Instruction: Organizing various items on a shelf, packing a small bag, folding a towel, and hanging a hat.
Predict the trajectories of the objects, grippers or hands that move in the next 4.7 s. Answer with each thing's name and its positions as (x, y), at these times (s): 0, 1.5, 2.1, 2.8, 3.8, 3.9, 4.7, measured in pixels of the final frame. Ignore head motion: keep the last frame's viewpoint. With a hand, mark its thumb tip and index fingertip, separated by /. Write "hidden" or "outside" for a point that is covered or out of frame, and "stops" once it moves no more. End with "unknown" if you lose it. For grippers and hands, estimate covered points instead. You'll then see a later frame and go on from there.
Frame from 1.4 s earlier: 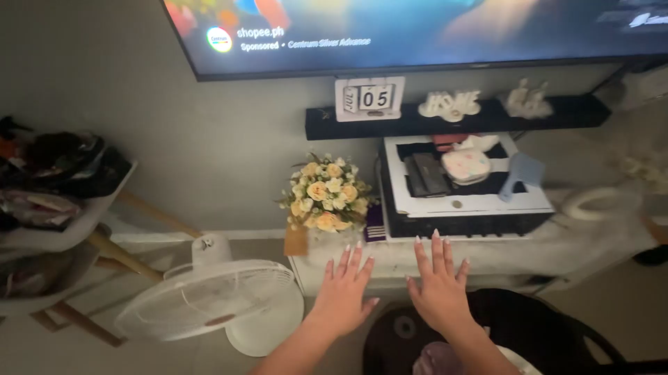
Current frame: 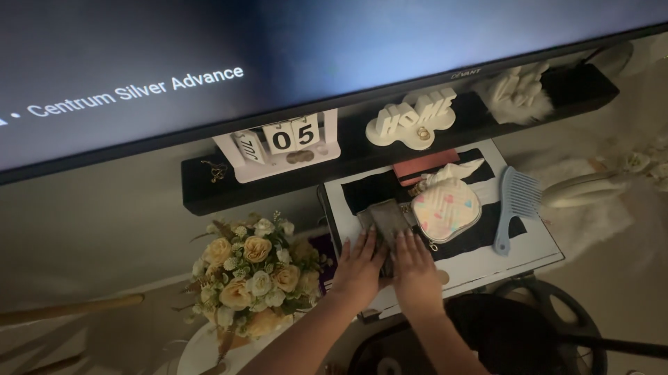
dark grey wallet: (388, 228) (381, 186) (376, 189) stops
heart-patterned zip pouch: (446, 209) (442, 211) (432, 232) (421, 253) (408, 258) stops
crumpled white tissue: (451, 174) (451, 174) (450, 182) (480, 203) (368, 217) (367, 215) (382, 263)
left hand: (391, 282)/(384, 241) (391, 238)/(377, 189) (403, 254)/(418, 232) (431, 254)/(408, 206) (353, 204)/(335, 177) (357, 208)/(338, 179) (378, 259)/(375, 257)
right hand: (396, 257)/(402, 234) (431, 219)/(485, 191) (479, 197)/(466, 203) (495, 199)/(495, 190) (433, 221)/(435, 201) (421, 227)/(427, 194) (423, 265)/(444, 255)

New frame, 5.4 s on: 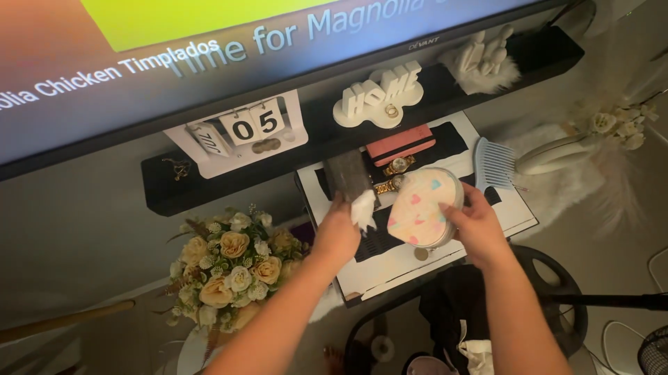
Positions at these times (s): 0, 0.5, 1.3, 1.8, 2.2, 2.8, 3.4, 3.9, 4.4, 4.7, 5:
heart-patterned zip pouch: (425, 206) (363, 207) (359, 198) (370, 222) (375, 230) (374, 239) (365, 254) (368, 252) (374, 255) (375, 254) (371, 258)
gold coin: (422, 253) (422, 253) (422, 253) (422, 253) hidden hidden hidden (418, 246) (403, 238) (406, 233) hidden
left hand: (353, 224)/(348, 208) (352, 204)/(360, 214) (338, 192)/(346, 199) (371, 207)/(367, 194) (364, 213)/(367, 206) (364, 221)/(370, 202) (362, 229)/(367, 217) (364, 228)/(371, 215) (366, 229)/(374, 216) stops
right hand: (442, 208)/(451, 187) (365, 243)/(373, 225) (358, 248)/(365, 267) (379, 224)/(377, 210) (387, 224)/(394, 195) (378, 225)/(389, 188) (399, 254)/(393, 233) (402, 247)/(416, 237) (396, 241)/(413, 232) (401, 232)/(415, 231) (377, 239)/(380, 232)

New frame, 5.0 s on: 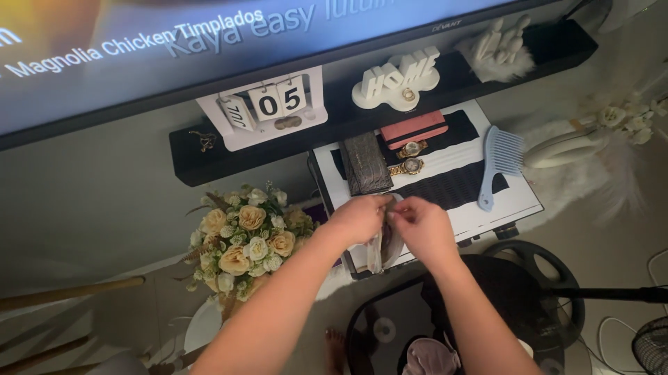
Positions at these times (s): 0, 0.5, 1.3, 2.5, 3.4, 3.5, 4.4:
heart-patterned zip pouch: (385, 233) (393, 223) (388, 208) (395, 236) (407, 201) (409, 203) (375, 213)
light blue comb: (499, 159) (499, 159) (499, 159) (499, 159) (499, 159) (499, 159) (468, 135)
left hand: (381, 209)/(392, 198) (379, 209)/(388, 192) (386, 229)/(393, 218) (384, 239)/(383, 224) (412, 214)/(397, 177) (404, 210)/(397, 198) (370, 205)/(367, 205)
right hand: (391, 216)/(394, 210) (408, 219)/(417, 187) (400, 227)/(379, 190) (384, 198)/(383, 190) (434, 175)/(432, 175) (442, 176)/(439, 178) (474, 185)/(470, 158)

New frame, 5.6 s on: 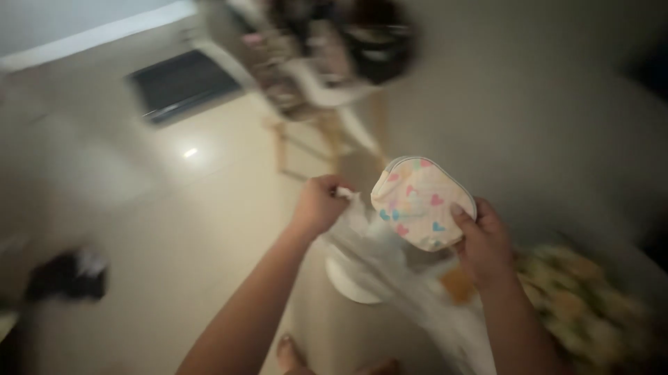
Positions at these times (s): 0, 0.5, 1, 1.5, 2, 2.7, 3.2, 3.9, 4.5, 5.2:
heart-patterned zip pouch: (422, 203) (206, 198) (196, 130) (196, 56) (234, 18) (269, 22) (278, 10) outside stops
crumpled white tissue: (345, 194) (162, 241) (100, 190) hidden hidden hidden hidden hidden hidden hidden
black handbag: hidden (283, 29) (283, 29) (283, 29) (283, 29) (277, 32) (280, 21) (284, 18) (285, 15) (283, 9)
clear zip bag of cosmetics: (330, 52) (330, 52) (330, 52) (330, 52) (330, 52) (330, 52) (330, 52) (330, 52) (330, 52) (315, 61)
left hand: (345, 201)/(351, 190) (141, 212)/(123, 207) (170, 130)/(171, 121) (171, 61)/(182, 61) (218, 15)/(227, 19) (251, 33)/(252, 37) (265, 22)/(274, 16) (276, 22)/(292, 6) (277, 20)/(294, 3) (272, 20)/outside
right hand: (459, 207)/(456, 202) (233, 190)/(230, 183) (221, 133)/(222, 130) (213, 63)/(217, 62) (247, 25)/(254, 25) (281, 38)/(276, 25) (295, 21)/(300, 13) (328, 35)/(334, 29) (317, 36)/(327, 30) (302, 40)/(323, 32)

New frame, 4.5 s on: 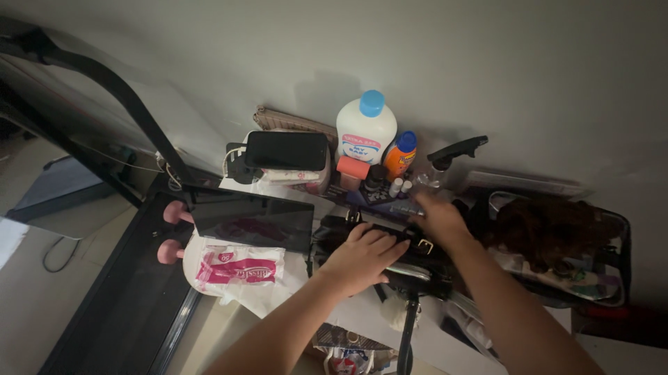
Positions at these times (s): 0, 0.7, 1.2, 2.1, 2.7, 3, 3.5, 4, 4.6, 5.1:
black handbag: (384, 258) (384, 258) (381, 268) (381, 268) (381, 268) (381, 268) (381, 268) (375, 274) (359, 285) (360, 288)
clear zip bag of cosmetics: (470, 318) (493, 316) (485, 315) (505, 313) (491, 298) (492, 298) (528, 325) stops
pink and white tissue pack: (238, 269) (238, 269) (238, 269) (238, 269) (238, 269) (238, 269) (238, 269) (238, 269) (251, 272) (251, 284)
slim black case: (473, 340) (473, 340) (473, 340) (473, 340) (482, 340) (482, 332) (491, 354) stops
left hand: (385, 284)/(406, 243) (382, 293)/(412, 234) (465, 344)/(475, 267) (483, 315)/(450, 293) outside/(489, 367) outside/(486, 350) (395, 333)/(396, 321) (350, 298)/(342, 293) (243, 275)/(238, 251) (243, 276)/(242, 265)
right hand: (411, 224)/(417, 202) (510, 343)/(516, 288) (489, 338)/(499, 297) (577, 366)/(599, 327) (567, 335)/(566, 315) (578, 339)/(570, 320) (482, 339)/(478, 300) (412, 321)/(401, 275) (360, 329)/(362, 293) (305, 316)/(311, 312)

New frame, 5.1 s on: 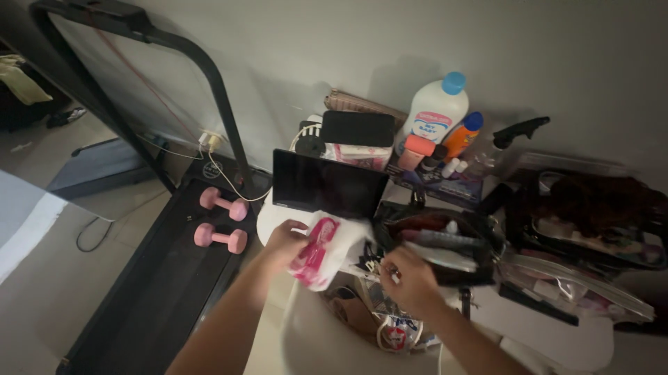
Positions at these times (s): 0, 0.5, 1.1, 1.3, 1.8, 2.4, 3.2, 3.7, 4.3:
pink and white tissue pack: (318, 250) (332, 241) (322, 242) (334, 242) (322, 242) stops
left hand: (309, 243)/(306, 234) (318, 243)/(317, 231) (302, 229)/(279, 219) (341, 231)/(313, 205) (415, 276)/(413, 275) (443, 261)/(428, 234) (448, 262)/(461, 224) (456, 266)/(464, 217) (482, 245)/(486, 218)
right hand: (381, 272)/(386, 268) (353, 259)/(357, 242) (395, 252)/(398, 223) (498, 245)/(508, 233) (479, 249)/(489, 258) (488, 264)/(484, 269) (484, 252)/(493, 261) (478, 251)/(481, 264) (476, 269)/(501, 217)

